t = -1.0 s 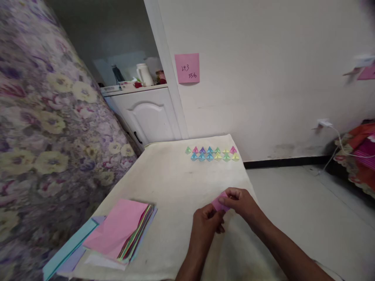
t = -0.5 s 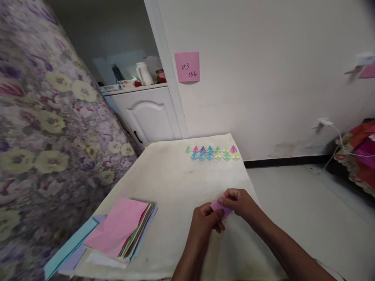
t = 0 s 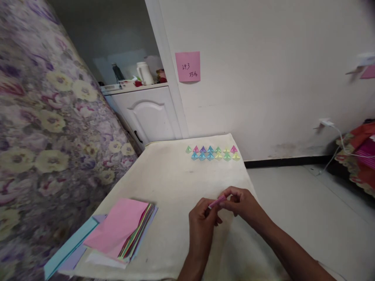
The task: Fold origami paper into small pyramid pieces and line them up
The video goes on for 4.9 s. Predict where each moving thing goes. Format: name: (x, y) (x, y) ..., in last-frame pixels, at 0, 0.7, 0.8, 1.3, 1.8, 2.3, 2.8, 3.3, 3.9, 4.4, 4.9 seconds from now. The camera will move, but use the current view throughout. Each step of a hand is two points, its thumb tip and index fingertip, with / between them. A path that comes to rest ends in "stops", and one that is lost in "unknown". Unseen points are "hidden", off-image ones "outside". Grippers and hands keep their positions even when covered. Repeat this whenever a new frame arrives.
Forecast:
left hand: (219, 204)/(222, 207) (222, 206)/(223, 213) (221, 205)/(223, 212) (223, 206)/(223, 214) (221, 205)/(223, 211) (214, 203)/(221, 212) (213, 201)/(220, 212) (211, 199)/(219, 209) (208, 198)/(217, 204) (207, 197)/(217, 202) (216, 202)/(219, 204)
right hand: (221, 203)/(221, 202) (223, 198)/(224, 193) (223, 199)/(224, 195) (222, 201)/(220, 200) (220, 203)/(220, 204) (221, 204)/(217, 206) (224, 206)/(216, 205) (222, 205)/(218, 199) (222, 206)/(217, 197) (222, 199)/(217, 194) (221, 201)/(221, 193)

